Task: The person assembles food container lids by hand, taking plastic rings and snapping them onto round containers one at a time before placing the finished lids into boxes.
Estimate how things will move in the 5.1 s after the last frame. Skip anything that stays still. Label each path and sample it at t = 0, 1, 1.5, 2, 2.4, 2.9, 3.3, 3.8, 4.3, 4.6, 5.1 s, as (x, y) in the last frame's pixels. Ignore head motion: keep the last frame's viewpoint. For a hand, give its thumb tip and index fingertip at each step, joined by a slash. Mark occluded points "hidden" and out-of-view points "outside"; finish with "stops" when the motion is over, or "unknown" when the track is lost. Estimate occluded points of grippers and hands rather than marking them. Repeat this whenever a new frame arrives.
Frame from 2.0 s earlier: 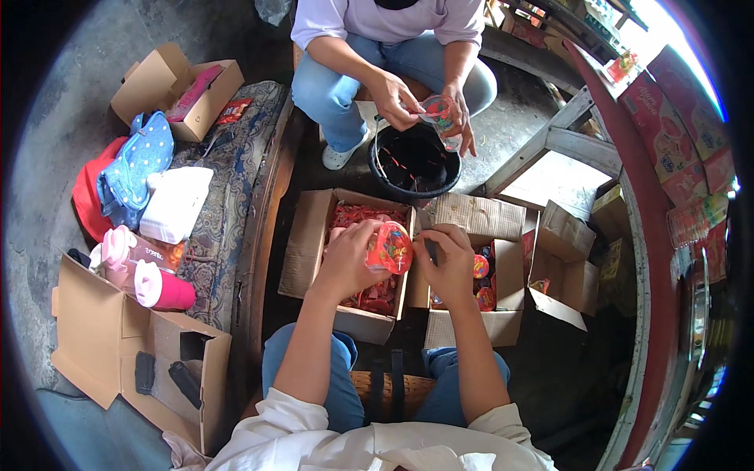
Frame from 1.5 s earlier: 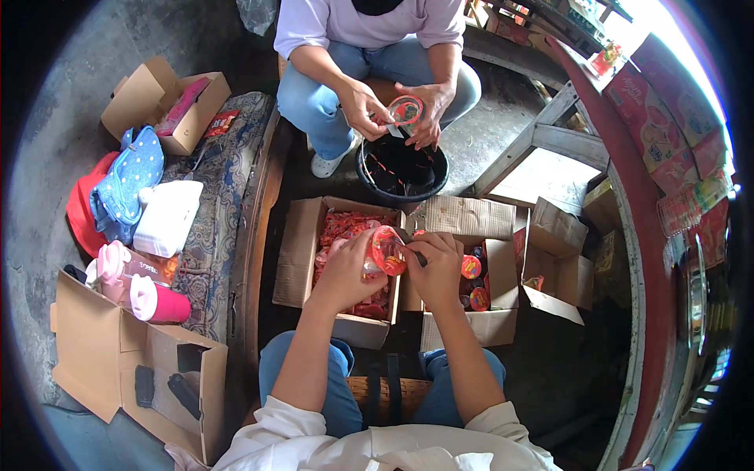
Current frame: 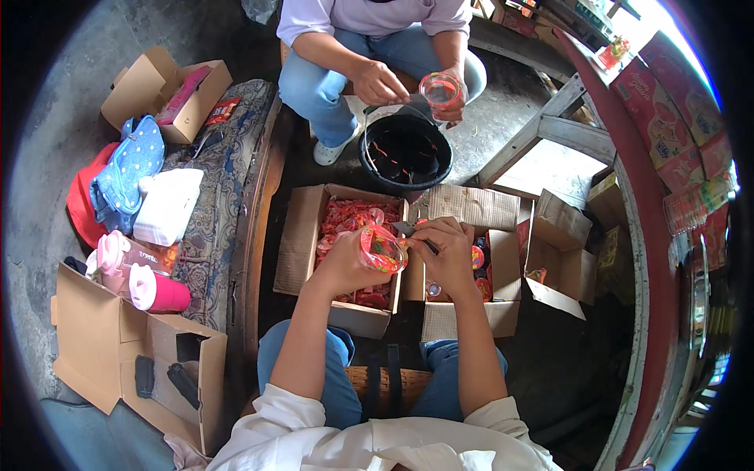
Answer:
clear plastic cup with red printed seal: (381, 250) (379, 261) (378, 240) (372, 234) (373, 239) (376, 246) (374, 250) (377, 245) (382, 251) (381, 235) (383, 240)
small metal knife: (408, 231) (406, 234) (406, 230) (401, 237) (398, 237) (396, 240) (406, 232) (426, 217) (404, 229) (406, 219) (431, 218)
left hand: (395, 271)/(389, 247) (388, 288)/(390, 258) (394, 264)/(389, 237) (386, 259)/(382, 226) (388, 262)/(378, 233) (387, 270)/(383, 245) (387, 274)/(392, 250) (387, 270)/(382, 236) (382, 280)/(374, 227) (393, 260)/(375, 211) (399, 253)/(379, 216)
right hand: (410, 244)/(415, 240) (410, 245)/(413, 243) (416, 239)/(416, 230) (423, 242)/(417, 236) (412, 249)/(406, 240) (404, 253)/(398, 246) (410, 247)/(404, 241) (428, 236)/(428, 230) (404, 246)/(406, 238) (407, 238)/(410, 234) (424, 227)/(426, 225)

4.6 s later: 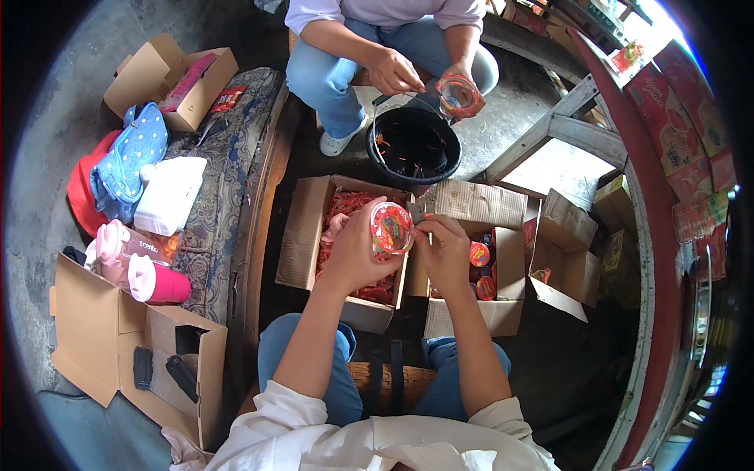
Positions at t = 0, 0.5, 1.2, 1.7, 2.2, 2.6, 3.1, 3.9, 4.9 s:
clear plastic cup with red printed seal: (390, 230) (392, 235) (375, 222) (391, 232) (379, 219) (381, 218) (384, 224) (390, 232) (395, 238)
small metal knife: (416, 214) (442, 213) (428, 224) (420, 220) (424, 224) (409, 229) (405, 230) (410, 228) (419, 229)
left hand: (401, 256)/(385, 204) (408, 248)/(388, 210) (390, 229)/(368, 194) (405, 240)/(391, 207) (396, 244)/(371, 195) (394, 244)/(369, 191) (396, 251)/(374, 196) (400, 259)/(386, 207) (403, 262)/(392, 206)
right hand: (416, 234)/(420, 229) (434, 223)/(436, 220) (409, 234)/(421, 222) (412, 231)/(419, 229) (425, 233)/(428, 227) (427, 240)/(427, 232) (420, 242)/(420, 236) (419, 239)/(417, 229) (415, 237)/(421, 229)

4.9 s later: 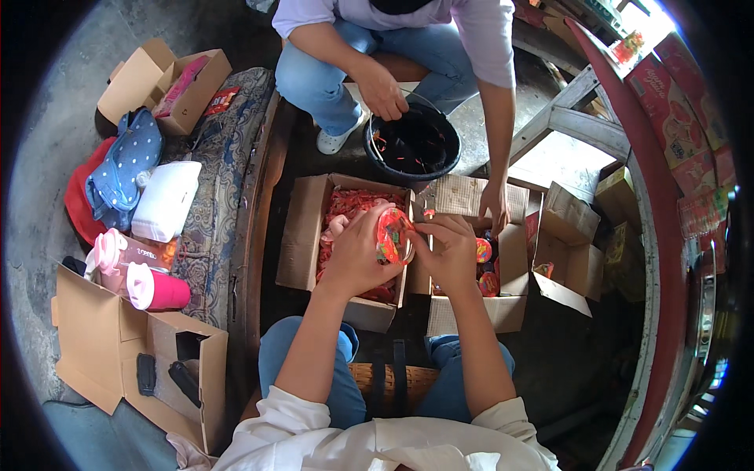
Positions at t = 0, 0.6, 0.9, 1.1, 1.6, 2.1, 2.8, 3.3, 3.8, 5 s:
clear plastic cup with red printed seal: (394, 238) (394, 242) (395, 247) (395, 248) (385, 248) (366, 225) (373, 227) (374, 222) (368, 218) (380, 230)
small metal knife: (418, 228) (422, 213) (425, 212) (426, 212) (432, 218) (414, 208) (406, 213) (425, 221) (434, 226) (407, 229)
left hand: (402, 262)/(390, 205) (409, 272)/(396, 221) (406, 277)/(399, 227) (407, 276)/(405, 244) (399, 277)/(393, 226) (385, 241)/(357, 201) (393, 241)/(363, 206) (396, 243)/(372, 203) (390, 236)/(365, 201) (392, 257)/(376, 214)
right hand: (414, 236)/(420, 228) (419, 229)/(426, 227) (422, 227)/(428, 227) (424, 228)/(429, 227) (430, 219)/(435, 217) (409, 230)/(413, 224) (405, 231)/(410, 227) (423, 223)/(423, 219) (418, 228)/(431, 230) (426, 238)/(424, 232)

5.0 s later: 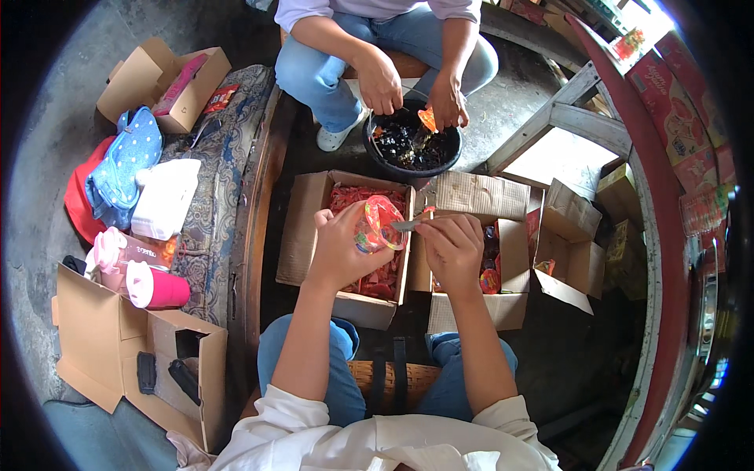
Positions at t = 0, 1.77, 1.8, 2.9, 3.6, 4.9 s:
clear plastic cup with red printed seal: (379, 226) (382, 234) (382, 235) (388, 235) (393, 254) (393, 233)
small metal knife: (406, 225) (417, 211) (416, 212) (416, 209) (420, 209) (414, 212)
left hand: (391, 253)/(374, 210) (392, 260)/(383, 219) (392, 260)/(382, 217) (406, 262)/(386, 216) (405, 283)/(399, 247) (408, 255)/(386, 207)

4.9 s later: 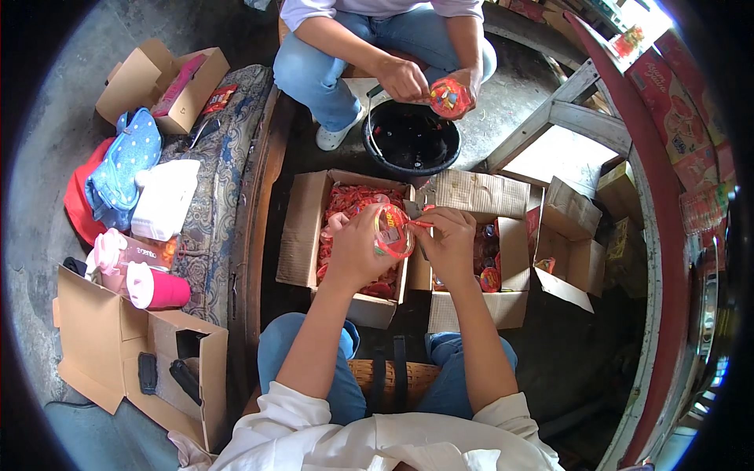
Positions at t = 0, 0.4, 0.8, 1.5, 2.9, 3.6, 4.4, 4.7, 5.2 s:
clear plastic cup with red printed seal: (392, 232) (391, 231) (387, 231) (378, 219) (392, 237) (388, 231) (389, 233) (393, 238) (388, 227)
small metal knife: (413, 211) (416, 211) (418, 211) (424, 229) (405, 242) (425, 210) (428, 202) (412, 218) (411, 213)
left hand: (407, 254)/(385, 206) (407, 255)/(390, 214) (405, 259)/(389, 215) (392, 241)/(368, 204) (395, 264)/(387, 217) (402, 259)/(384, 202) (403, 263)/(388, 207) (400, 266)/(391, 212) (406, 246)/(388, 205)
right hand: (414, 227)/(421, 224) (415, 228)/(422, 225) (414, 229)/(418, 224) (442, 230)/(443, 229) (422, 245)/(421, 242) (432, 227)/(430, 218) (415, 232)/(420, 225) (416, 237)/(420, 231) (418, 229)/(421, 224)

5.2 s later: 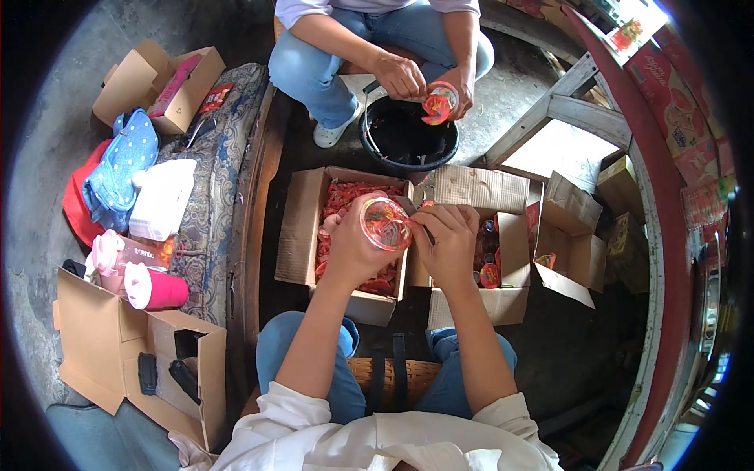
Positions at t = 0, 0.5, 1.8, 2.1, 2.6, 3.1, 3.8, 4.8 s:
clear plastic cup with red printed seal: (384, 224) (396, 236) (389, 223) (388, 223) (399, 237) (407, 251) (384, 234) (387, 223)
small metal knife: (408, 208) (434, 212) (416, 204) (414, 204) hidden hidden (425, 214) (415, 197)
left hand: (403, 243)/(384, 201) (412, 262)/(398, 218) (407, 247)/(386, 203) (404, 246)/(383, 204) (409, 265)/(399, 217) (411, 286)/(411, 237) (404, 266)/(396, 215) (398, 257)/(379, 200)
right hand: (415, 225)/(417, 219) (427, 215)/(430, 212) (421, 226)/(421, 217) (424, 226)/(421, 215) (435, 221)/(433, 210) (436, 218)/(437, 208) (418, 229)/(425, 231) (414, 216)/(418, 213)

